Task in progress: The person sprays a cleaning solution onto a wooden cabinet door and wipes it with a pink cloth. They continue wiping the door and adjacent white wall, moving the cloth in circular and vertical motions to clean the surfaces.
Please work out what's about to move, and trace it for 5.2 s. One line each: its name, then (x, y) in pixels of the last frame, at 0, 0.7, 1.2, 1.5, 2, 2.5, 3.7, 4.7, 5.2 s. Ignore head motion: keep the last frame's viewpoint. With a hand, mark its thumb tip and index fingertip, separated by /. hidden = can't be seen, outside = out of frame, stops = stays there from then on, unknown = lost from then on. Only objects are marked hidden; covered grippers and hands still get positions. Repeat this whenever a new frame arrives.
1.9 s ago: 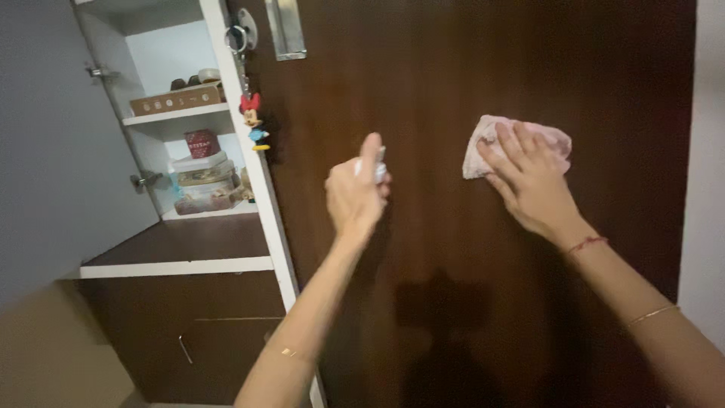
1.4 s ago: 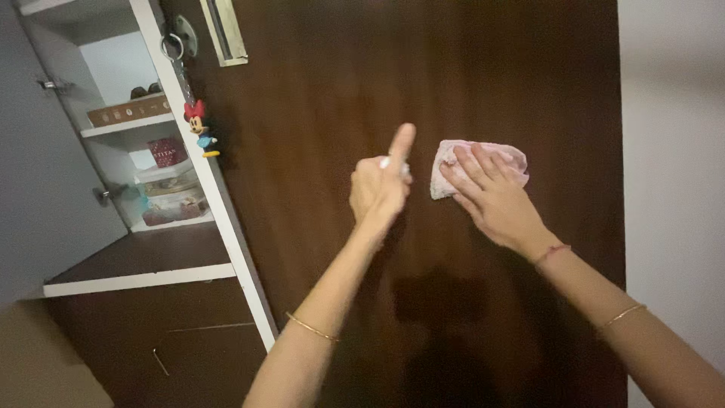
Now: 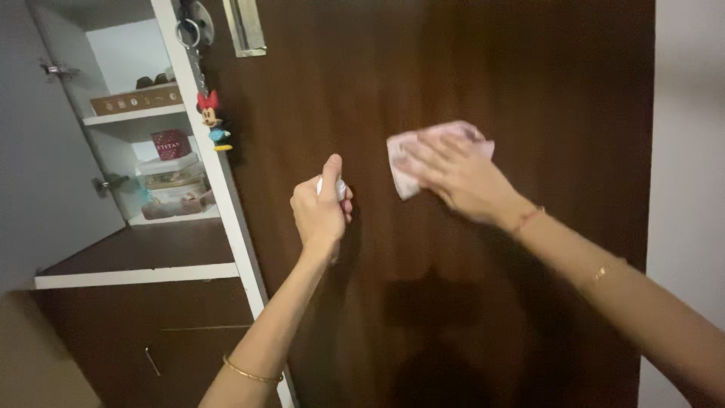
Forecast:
pink cloth: (437, 155) (390, 177) (354, 39) (368, 38) (541, 42) (385, 98) (529, 141) (402, 17) (537, 165)
small clear spray bottle with white nozzle: (331, 207) (304, 215) (294, 205) (295, 208) (300, 208) (324, 213) (316, 230) (348, 218) (483, 159)
left hand: (335, 155)/(347, 198) (303, 162)/(321, 202) (294, 150)/(311, 194) (294, 153)/(312, 198) (301, 156)/(317, 198) (325, 162)/(339, 204) (320, 180)/(333, 221) (354, 171)/(365, 212) (512, 112)/(503, 164)
right hand: (424, 183)/(396, 155) (378, 208)/(353, 180) (327, 69)/(304, 31) (341, 67)/(326, 31) (500, 45)/(520, 8) (365, 128)/(349, 96) (499, 162)/(498, 128) (379, 54)/(372, 18) (501, 195)/(501, 161)

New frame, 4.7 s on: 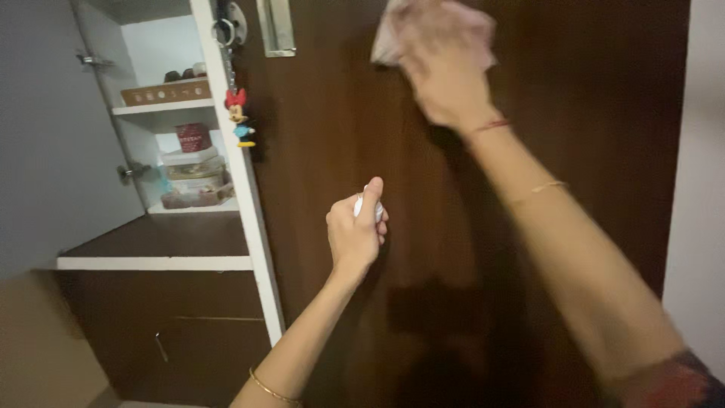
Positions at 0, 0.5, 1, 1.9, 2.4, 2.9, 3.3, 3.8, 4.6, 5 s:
pink cloth: (433, 31) (559, 183) (552, 219) (580, 76) (615, 122) (652, 146) (654, 131) (584, 46) (630, 117) (529, 157)
small clear spray bottle with white nozzle: (367, 223) (506, 175) (584, 187) (514, 192) (514, 201) (526, 210) (516, 201) (466, 200) (435, 221) (453, 235)
left hand: (377, 178)/(384, 218) (539, 131)/(525, 181) (630, 154)/(600, 203) (534, 139)/(534, 182) (536, 149)/(530, 194) (550, 162)/(542, 205) (544, 152)/(534, 194) (484, 150)/(481, 190) (449, 175)/(449, 213) (469, 189)/(468, 226)
right hand: (408, 65)/(404, 30) (520, 211)/(522, 177) (528, 249)/(524, 224) (539, 109)/(538, 65) (585, 149)/(574, 112) (614, 176)/(626, 135) (617, 154)/(631, 112) (543, 60)/(567, 12) (596, 106)/(638, 66) (506, 181)/(497, 147)

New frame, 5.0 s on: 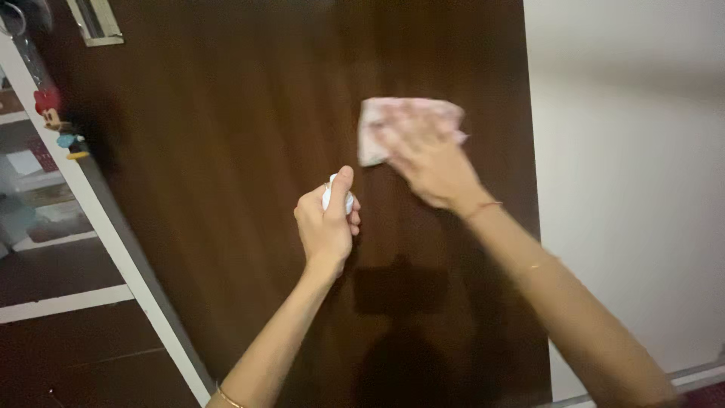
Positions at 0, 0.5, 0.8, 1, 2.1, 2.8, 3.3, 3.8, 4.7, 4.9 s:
pink cloth: (409, 128) (416, 160) (409, 173) (406, 195) (316, 269) (277, 287) (227, 198) (236, 272) (253, 285) (326, 265)
small clear spray bottle with white nozzle: (339, 218) (309, 257) (281, 322) (270, 334) (203, 371) (198, 375) (209, 373) (190, 379) (196, 378) (179, 391)
left hand: (346, 168)/(354, 206) (306, 209)/(321, 244) (265, 276)/(288, 298) (252, 289)/(274, 308) (178, 313)/(209, 346) (166, 320)/(205, 348) (179, 318)/(215, 344) (155, 323)/(196, 344) (164, 321)/(205, 344) (152, 330)/(189, 358)
right hand: (392, 155)/(379, 121) (394, 175)/(409, 138) (381, 189)/(392, 152) (381, 213)/(389, 176) (306, 298)/(280, 276) (282, 314)/(245, 301) (211, 228)/(176, 203) (242, 290)/(204, 291) (261, 313)/(219, 300) (340, 287)/(297, 283)

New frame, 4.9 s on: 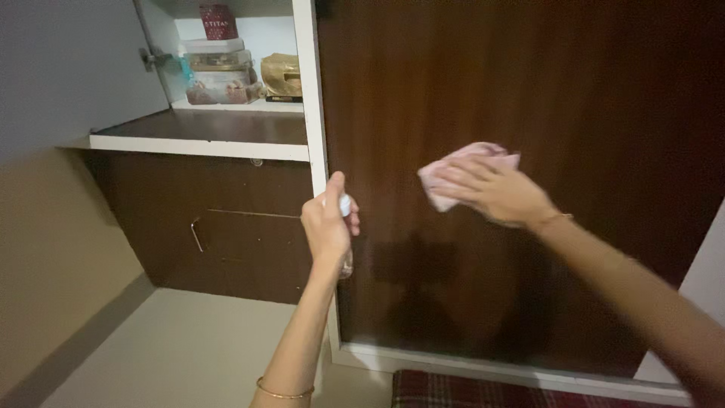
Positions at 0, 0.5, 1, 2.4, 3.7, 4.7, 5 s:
pink cloth: (467, 173) (397, 147) (440, 56) (509, 180) (576, 156) (560, 86) (516, 158)
small clear spray bottle with white nozzle: (344, 231) (340, 227) (361, 236) (436, 236) (522, 214) (463, 209) (459, 211)
left hand: (336, 174)/(353, 209) (323, 171)/(347, 202) (351, 184)/(369, 216) (432, 186)/(444, 218) (527, 157)/(534, 184) (458, 149)/(470, 183) (453, 153)/(467, 188)
right hand: (472, 199)/(435, 183) (391, 178)/(364, 152) (416, 93)/(405, 52) (480, 201)/(477, 170) (542, 177)/(548, 144) (525, 118)/(521, 81) (488, 181)/(481, 149)

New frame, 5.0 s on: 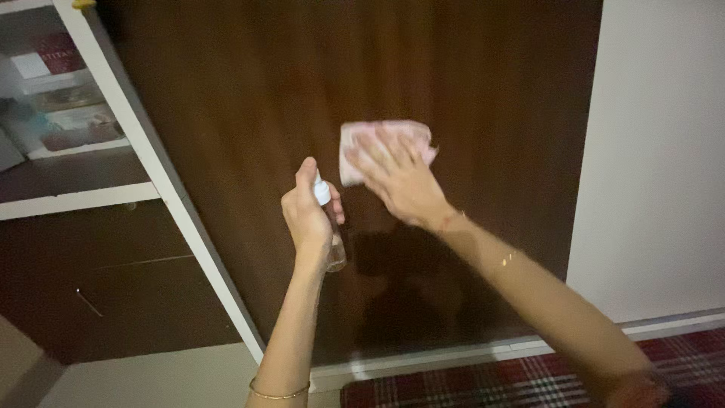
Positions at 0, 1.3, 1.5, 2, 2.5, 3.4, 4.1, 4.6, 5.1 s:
pink cloth: (386, 151) (521, 58) (533, 44) (557, 102) (428, 50) (450, 132) (546, 161) (394, 121) (551, 70)
small clear spray bottle with white nozzle: (328, 222) (382, 228) (386, 229) (384, 228) (360, 221) (339, 235) (339, 240) (338, 236) (305, 258)
left hand: (306, 161)/(333, 195) (371, 167)/(389, 206) (377, 170)/(394, 208) (377, 166)/(393, 206) (345, 159)/(367, 196) (327, 173)/(346, 202) (328, 180)/(345, 211) (327, 175)/(347, 210) (299, 204)/(314, 238)
right hand: (366, 180)/(349, 148) (491, 77)/(504, 37) (502, 67)/(519, 24) (534, 115)/(559, 83) (397, 82)/(402, 38) (421, 145)/(442, 110) (524, 165)/(553, 142) (372, 149)/(360, 117) (511, 76)/(538, 49)

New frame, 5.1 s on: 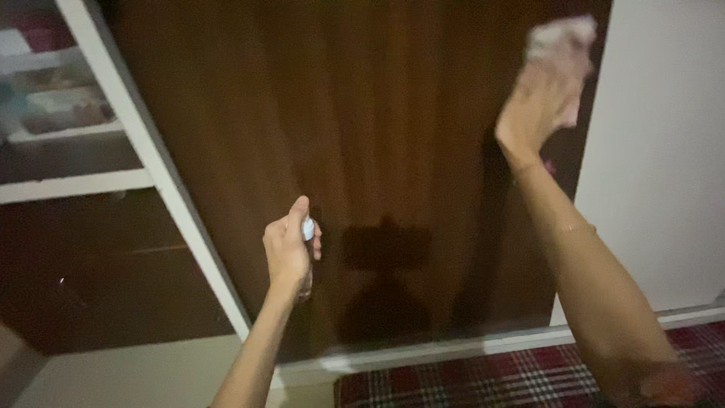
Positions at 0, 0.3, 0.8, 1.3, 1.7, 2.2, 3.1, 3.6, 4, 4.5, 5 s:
pink cloth: (560, 66) (464, 169) (394, 187) (393, 185) (357, 240) (307, 211) (271, 253) (231, 171) (262, 251) (374, 244) (274, 243)
small clear spray bottle with white nozzle: (306, 253) (320, 296) (301, 302) (325, 268) (283, 300) (229, 312) (225, 308) (223, 311) (226, 313) (239, 316) (252, 305)
left hand: (301, 197)/(315, 232) (304, 249)/(322, 275) (280, 268)/(299, 279) (314, 227)/(332, 252) (294, 265)/(294, 299) (215, 268)/(234, 295) (212, 265)/(233, 290) (209, 268)/(229, 292) (213, 272)/(236, 289) (227, 273)/(246, 300) (239, 263)/(260, 282)
right hand: (519, 71)/(547, 44) (429, 174)/(464, 151) (369, 213)/(373, 177) (364, 214)/(371, 175) (345, 269)/(320, 246) (289, 233)/(271, 212) (278, 277)/(249, 263) (219, 203)/(188, 179) (256, 274)/(234, 256) (382, 266)/(342, 261) (266, 270)/(244, 249)

